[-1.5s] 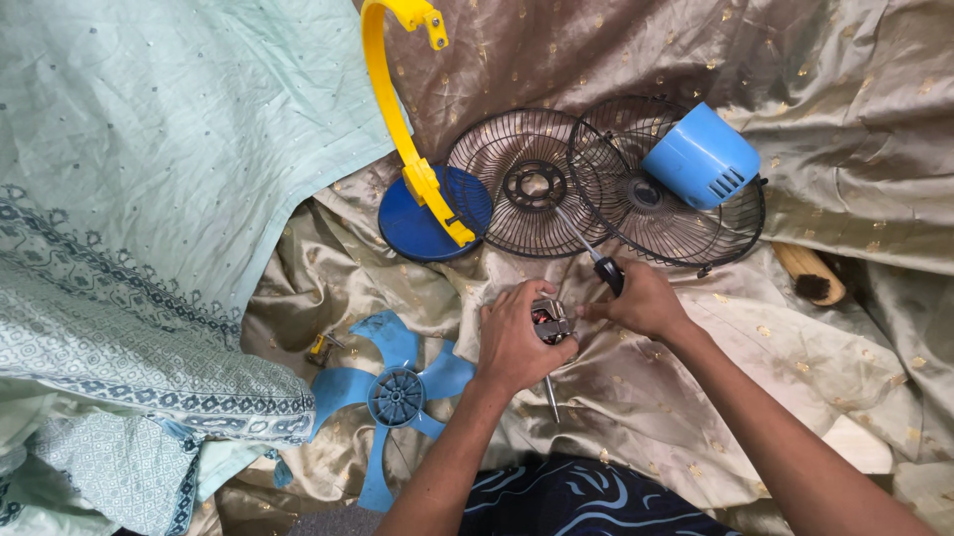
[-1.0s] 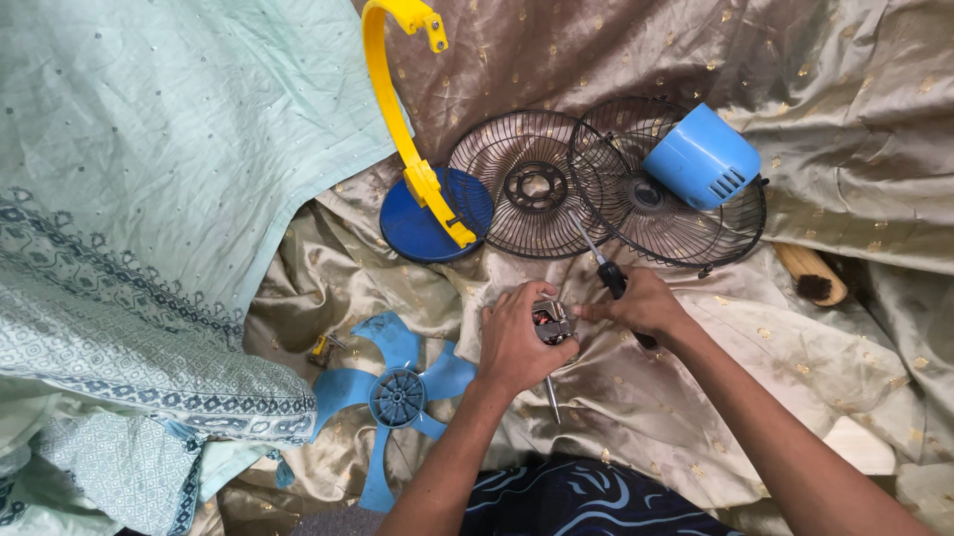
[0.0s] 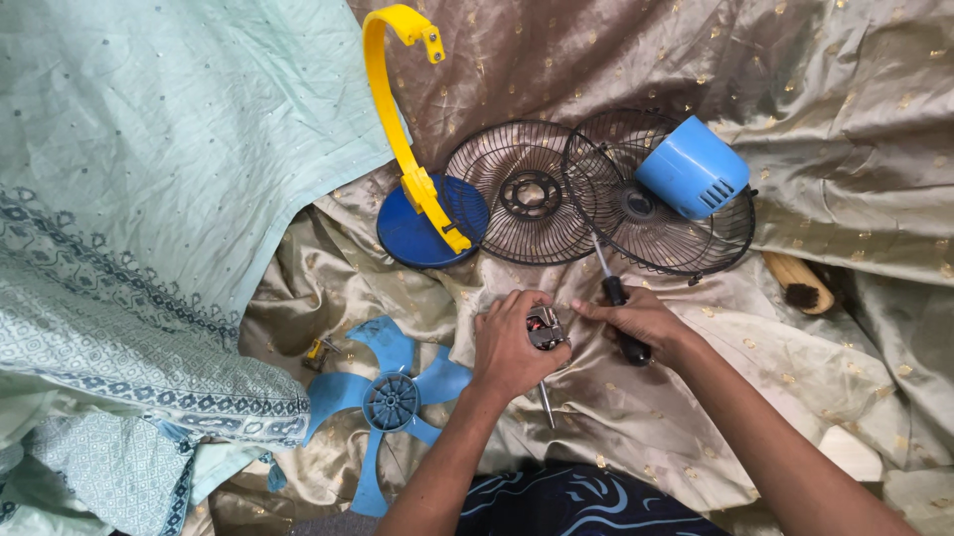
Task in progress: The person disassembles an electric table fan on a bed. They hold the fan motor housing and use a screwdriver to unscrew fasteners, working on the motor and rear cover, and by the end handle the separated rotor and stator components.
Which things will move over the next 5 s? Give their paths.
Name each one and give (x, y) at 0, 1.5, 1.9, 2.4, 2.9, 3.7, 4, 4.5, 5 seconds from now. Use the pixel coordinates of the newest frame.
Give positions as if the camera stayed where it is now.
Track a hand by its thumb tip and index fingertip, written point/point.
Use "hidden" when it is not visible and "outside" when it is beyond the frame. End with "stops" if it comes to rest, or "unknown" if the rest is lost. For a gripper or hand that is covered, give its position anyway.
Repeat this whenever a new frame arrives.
metal fan motor with shaft: (541, 329) (541, 328) (541, 329) (532, 344) (523, 343) stops
black-handled screwdriver: (613, 289) (591, 302) (584, 298) (603, 319) (598, 322) (597, 326) stops
left hand: (561, 349)/(547, 304) (562, 346)/(549, 305) (566, 344)/(547, 300) (547, 307)/(549, 300) (549, 315)/(540, 308) (552, 321)/(548, 315) (554, 320)/(540, 315) (540, 322)/(546, 317) (556, 320)/(540, 310)
right hand: (575, 306)/(599, 316) (560, 306)/(576, 322) (553, 307)/(564, 311) (566, 334)/(574, 335) (552, 340)/(569, 341) (556, 345)/(568, 334) stops

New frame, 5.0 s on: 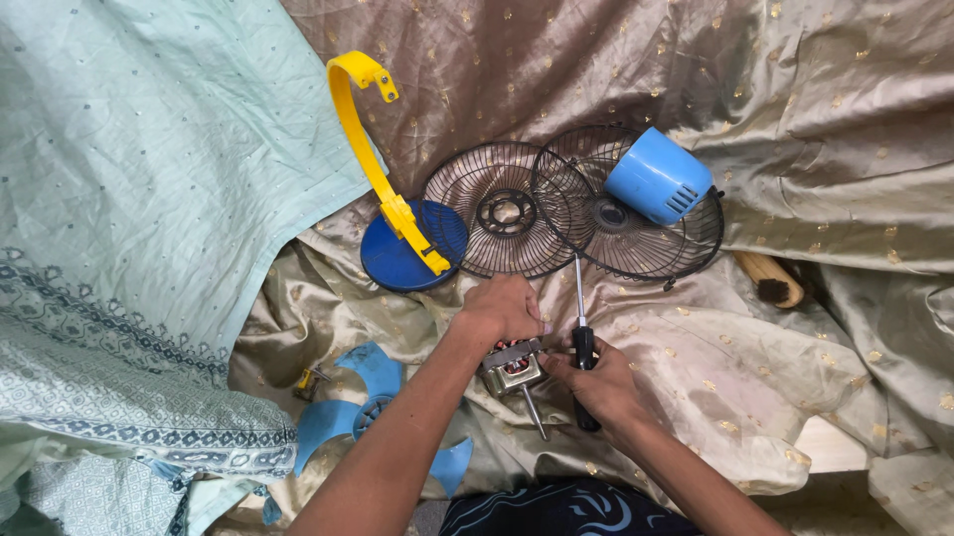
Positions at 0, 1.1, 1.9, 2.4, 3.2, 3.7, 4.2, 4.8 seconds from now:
black-handled screwdriver: (583, 338) (579, 338) (579, 339) (580, 341) (581, 337) (583, 342) (589, 352) (563, 342)
left hand: (545, 333)/(529, 324) (534, 329)/(543, 322) (534, 330)/(533, 324) (528, 330)/(537, 330) (549, 328)/(528, 325) (522, 337)/(528, 332) (518, 311)/(515, 310) (502, 326)/(504, 319)
right hand: (544, 361)/(552, 349) (540, 362)/(548, 350) (541, 361)/(554, 351) (541, 362)/(554, 351) (543, 359)/(553, 349) (545, 365)/(559, 353) (550, 371)/(563, 358) (518, 362)/(533, 357)

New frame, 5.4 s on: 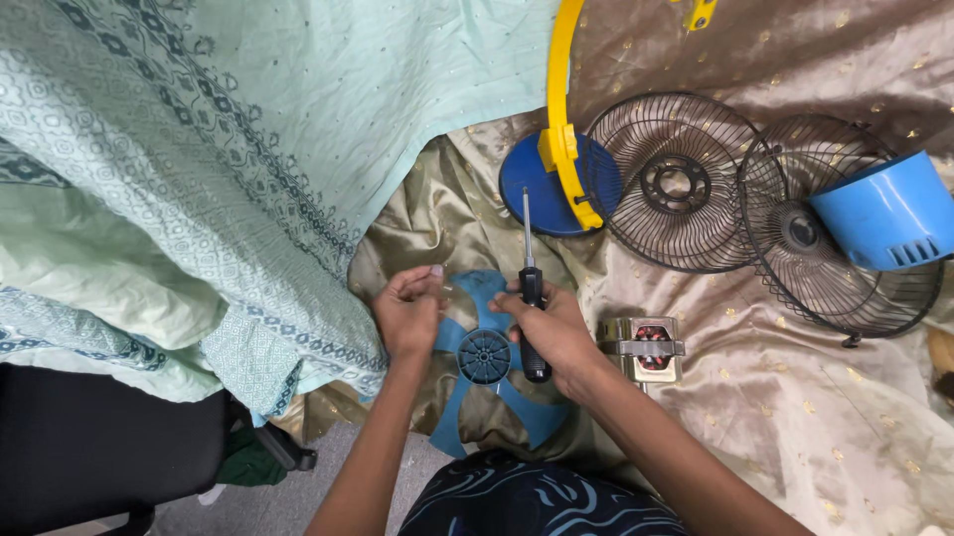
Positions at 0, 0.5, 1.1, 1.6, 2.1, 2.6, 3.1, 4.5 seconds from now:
metal fan motor with shaft: (645, 348) (645, 348) (630, 324) (643, 304) (631, 293) (632, 299) (632, 305) (628, 306)
black-handled screwdriver: (531, 281) (605, 325) (661, 432) (692, 420) (681, 394) (678, 389) (670, 393) (662, 394)
left hand: (440, 266)/(437, 267) (435, 291)/(438, 267) (625, 359)/(598, 284) (630, 328)/(611, 260) (637, 315)/(614, 256) (636, 330)/(629, 264) (637, 329)/(633, 274) (630, 337)/(634, 282)
right hand: (498, 297)/(505, 291) (573, 338)/(574, 334) (656, 461)/(659, 408) (693, 449)/(692, 411) (684, 415)/(686, 381) (677, 403)/(688, 375) (670, 412)/(677, 385) (656, 409)/(675, 378)

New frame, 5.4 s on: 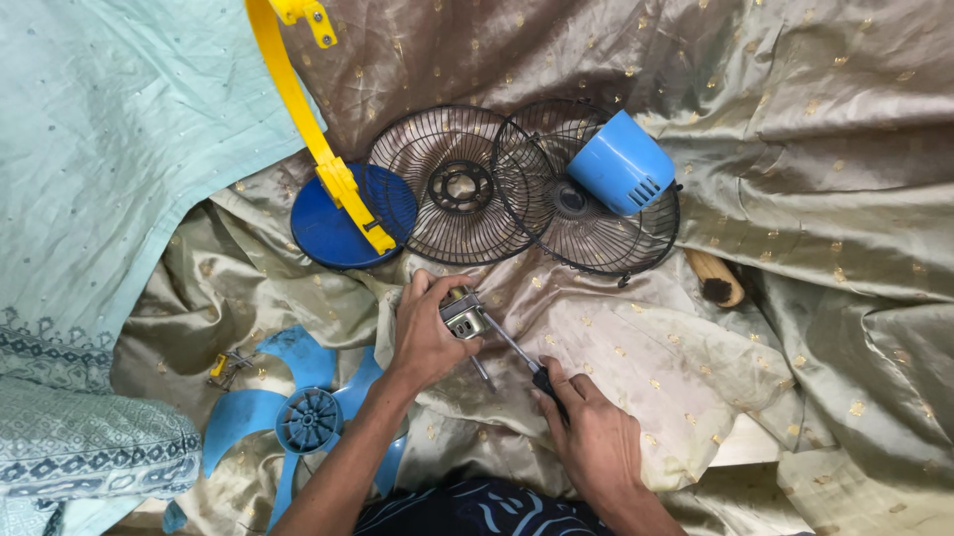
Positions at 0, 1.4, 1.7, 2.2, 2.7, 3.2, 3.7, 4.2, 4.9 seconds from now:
metal fan motor with shaft: (462, 314) (452, 328) (448, 329) (449, 329) (446, 328) (447, 327) (452, 322) stops
black-handled screwdriver: (541, 378) (535, 388) (529, 392) (526, 391) (530, 384) (531, 377) (539, 372) (539, 376) (541, 383)
left hand: (478, 346)/(469, 284) (466, 290)/(464, 280) (463, 296)/(460, 278) (465, 291)/(455, 274) (464, 285)/(466, 275) (471, 279)/(452, 275) (470, 276)/(450, 272) (468, 282)/(454, 274) (469, 267)/(462, 272)
right hand: (544, 402)/(553, 358) (524, 409)/(524, 398) (546, 393)/(524, 389) (533, 383)/(513, 407) (532, 392)/(524, 389) (536, 386)/(533, 373) (534, 394)/(531, 364) (542, 388)/(532, 374) (534, 404)/(534, 383)

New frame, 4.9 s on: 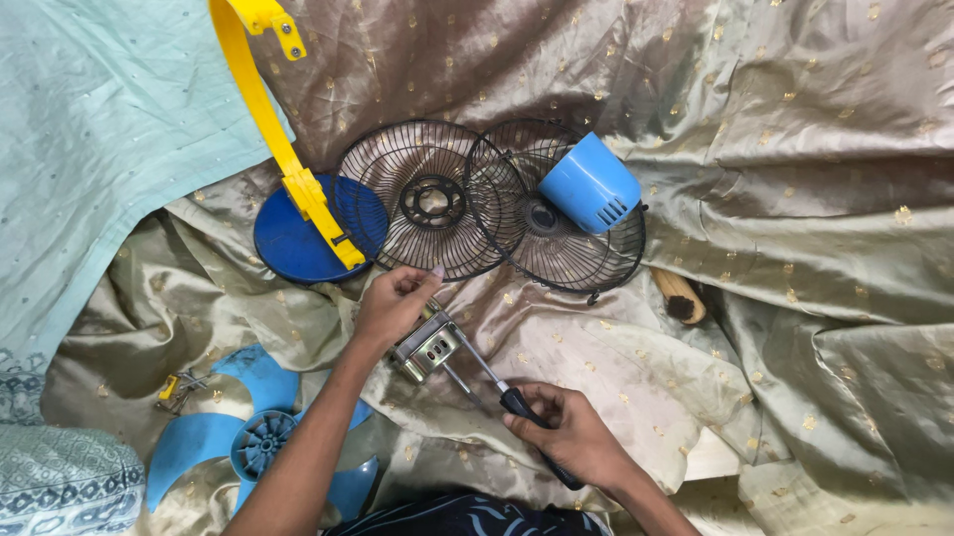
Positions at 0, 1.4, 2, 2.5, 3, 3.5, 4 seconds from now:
black-handled screwdriver: (511, 399) (517, 388) (511, 383) (507, 381) (516, 375) (529, 376) (529, 379)
left hand: (441, 281)/(433, 286) (440, 304)/(437, 289) (431, 305)/(429, 292) (427, 288)/(418, 290) (440, 286)/(426, 286) (444, 297)/(440, 289) (454, 291)/(443, 291)
right hand: (505, 420)/(504, 398) (523, 402)/(511, 390) (513, 401)/(504, 389) (498, 396)/(504, 378) (518, 389)/(511, 369) (533, 389)/(524, 370) (539, 388)/(524, 368)

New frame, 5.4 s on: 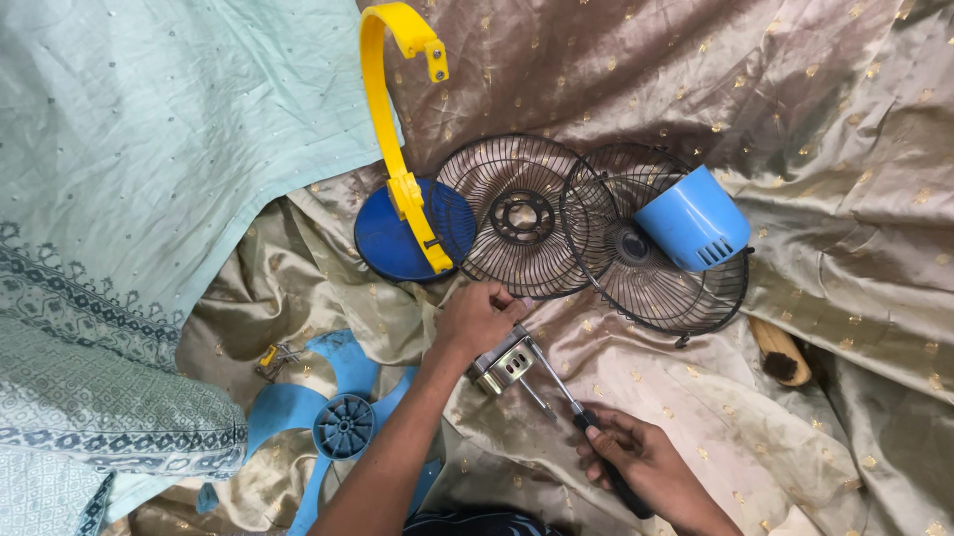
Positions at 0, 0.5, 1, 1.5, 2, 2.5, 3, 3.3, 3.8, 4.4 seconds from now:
black-handled screwdriver: (583, 418) (584, 412) (583, 405) (581, 407) (587, 411) (583, 411) (597, 429) (605, 437) (607, 378) (588, 358)
left hand: (524, 306)/(506, 310) (511, 316)/(513, 309) (510, 309)/(508, 303) (523, 304)/(514, 294) (510, 309)/(513, 294) (509, 305)/(512, 289) (499, 310)/(511, 290) (504, 302)/(506, 289) (456, 293)/(451, 287) (417, 327)/(408, 323)
right hand: (594, 435)/(583, 415) (593, 429)/(584, 410) (589, 426)/(583, 403) (586, 428)/(580, 405) (592, 431)/(584, 406) (587, 430)/(582, 409) (604, 451)/(598, 423) (612, 458)/(605, 431) (564, 372)/(580, 382) (556, 354)/(564, 360)

